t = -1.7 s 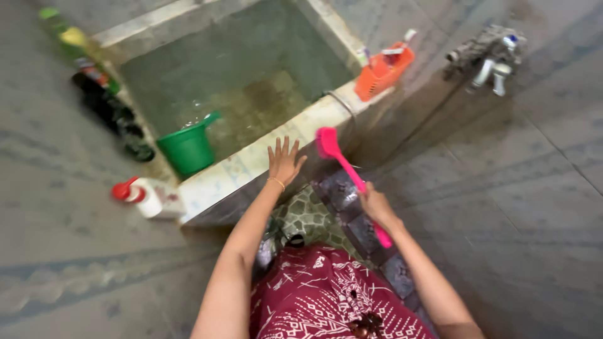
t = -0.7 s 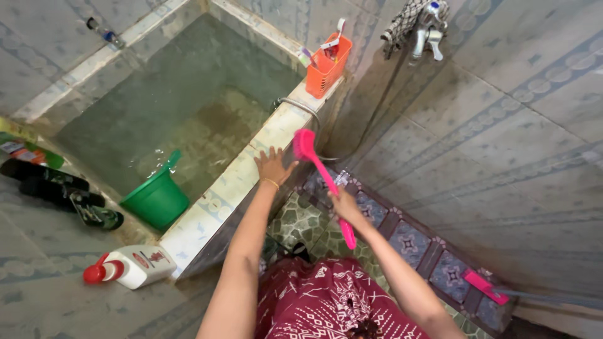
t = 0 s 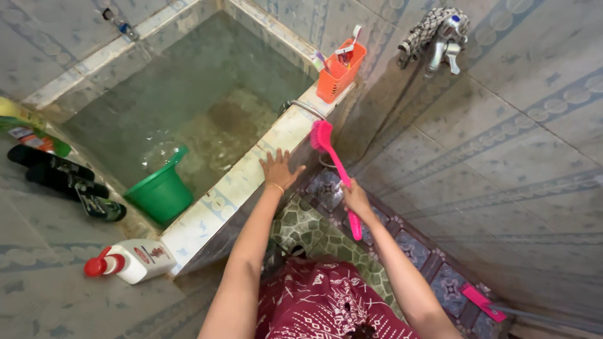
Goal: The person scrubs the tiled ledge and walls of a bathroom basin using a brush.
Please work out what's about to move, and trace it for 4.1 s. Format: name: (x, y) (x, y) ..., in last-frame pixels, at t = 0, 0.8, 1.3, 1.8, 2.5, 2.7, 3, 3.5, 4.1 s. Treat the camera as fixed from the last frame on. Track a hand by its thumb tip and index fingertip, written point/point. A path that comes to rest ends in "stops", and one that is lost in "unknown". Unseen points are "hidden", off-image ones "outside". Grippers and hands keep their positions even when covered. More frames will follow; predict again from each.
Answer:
pink long-handled scrub brush: (342, 172) (332, 192) (346, 168) (336, 194) (333, 188) (328, 178) (325, 175) (321, 176) (320, 185)
left hand: (304, 168)/(285, 150) (305, 169)/(286, 150) (306, 169)/(286, 149) (300, 171)/(278, 154) (302, 178)/(280, 159) (298, 178)/(279, 159) (295, 172)/(280, 153) (281, 157)/(288, 141) (283, 159)/(289, 143)
right hand: (342, 183)/(344, 183) (333, 205)/(336, 202) (344, 179)/(348, 180) (339, 206)/(342, 205) (334, 196)/(329, 200) (326, 176)/(322, 182) (324, 171)/(319, 179) (320, 178)/(316, 183) (320, 186)/(316, 191)

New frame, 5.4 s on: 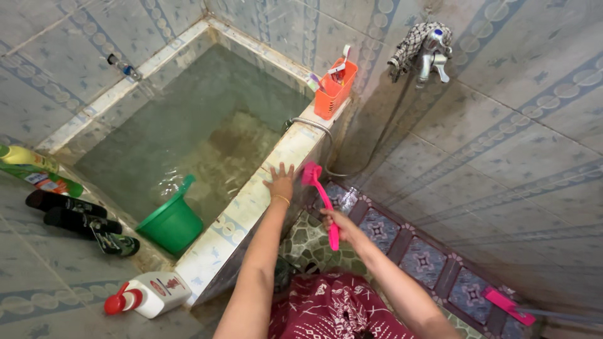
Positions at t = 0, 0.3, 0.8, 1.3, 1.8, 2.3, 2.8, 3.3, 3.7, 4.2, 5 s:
pink long-handled scrub brush: (326, 201) (329, 190) (330, 209) (336, 186) (330, 206) (333, 188) (330, 208) (333, 186) (331, 191) (333, 199) (334, 209)
right hand: (320, 207)/(324, 211) (320, 194)/(326, 196) (330, 223)/(326, 218) (327, 194)/(332, 194) (328, 221)/(325, 216) (324, 194)/(327, 196) (330, 222)/(327, 217) (326, 192)/(329, 192) (326, 203)/(326, 199) (328, 211)/(327, 207) (333, 225)/(331, 220)

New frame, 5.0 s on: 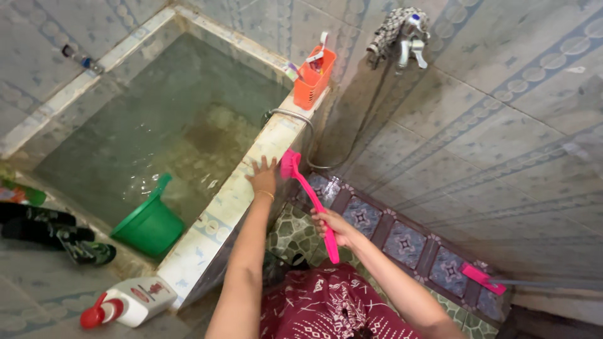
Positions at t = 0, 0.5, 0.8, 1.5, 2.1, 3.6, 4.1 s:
pink long-handled scrub brush: (316, 201) (314, 188) (315, 175) (311, 199) (316, 176) (318, 192) (322, 200)
right hand: (315, 217)/(313, 212) (308, 198)/(308, 195) (307, 179)/(312, 182) (310, 216)/(308, 211) (308, 181)/(314, 185) (313, 203)/(311, 199) (324, 217)/(321, 211)

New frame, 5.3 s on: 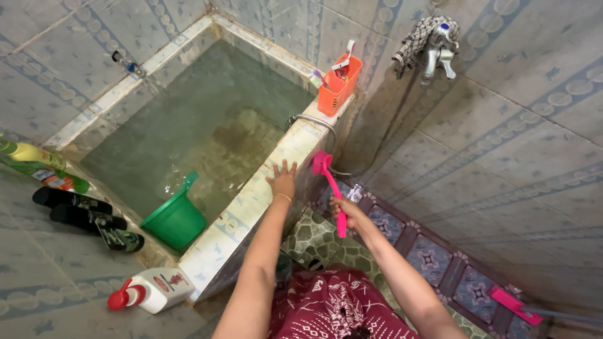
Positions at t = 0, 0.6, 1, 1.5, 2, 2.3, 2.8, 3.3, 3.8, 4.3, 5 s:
pink long-handled scrub brush: (335, 189) (340, 203) (340, 188) (345, 181) (348, 199) (352, 186) (351, 196) (348, 206) (346, 198) (345, 176) (348, 196)
right hand: (327, 198)/(328, 198) (339, 222)/(336, 214) (335, 202)/(333, 196) (337, 190)/(339, 188) (349, 216)/(346, 209) (347, 203)/(347, 195) (347, 212)/(346, 205) (349, 225)/(346, 217) (345, 215)/(342, 208) (338, 183)/(342, 183) (348, 216)/(347, 209)

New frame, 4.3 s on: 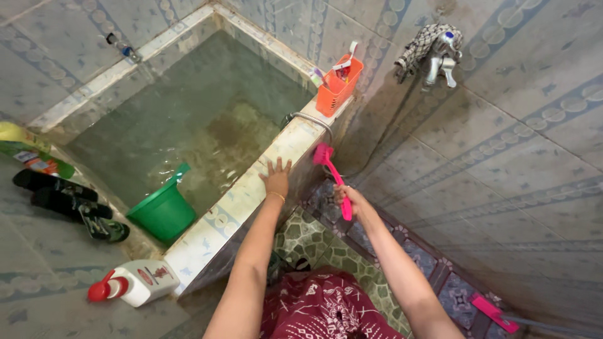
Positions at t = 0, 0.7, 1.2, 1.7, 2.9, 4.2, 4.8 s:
pink long-handled scrub brush: (337, 178) (339, 198) (346, 184) (334, 197) (323, 204) (322, 211) (335, 193)
left hand: (283, 175)/(290, 158) (284, 177)/(290, 159) (281, 180)/(289, 163) (283, 175)/(287, 159) (282, 195)/(271, 168) stops
right hand: (331, 184)/(334, 185) (338, 218)/(338, 210) (347, 199)/(354, 196) (338, 214)/(344, 208) (334, 222)/(339, 210) (331, 227)/(336, 218) (341, 209)/(348, 205)

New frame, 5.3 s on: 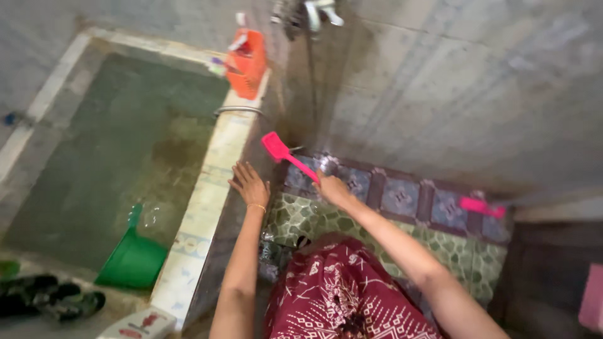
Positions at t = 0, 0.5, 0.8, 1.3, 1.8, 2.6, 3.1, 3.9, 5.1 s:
pink long-handled scrub brush: (304, 169) (371, 192) (396, 195) (392, 184) (377, 169) (318, 100) (290, 92) (272, 98) (271, 113)
left hand: (268, 182)/(245, 163) (331, 187)/(322, 158) (363, 184)/(360, 153) (356, 179)/(348, 148) (325, 176)/(298, 156) (277, 165)/(258, 157) (280, 158)/(248, 163) (306, 171)/(287, 190) (258, 125)/(253, 133)
right hand: (315, 183)/(321, 176) (373, 209)/(383, 205) (397, 211)/(407, 208) (396, 202)/(406, 197) (395, 188)/(398, 177) (336, 106)/(337, 96) (313, 85)/(309, 77) (285, 86)/(277, 79) (285, 90)/(272, 91)

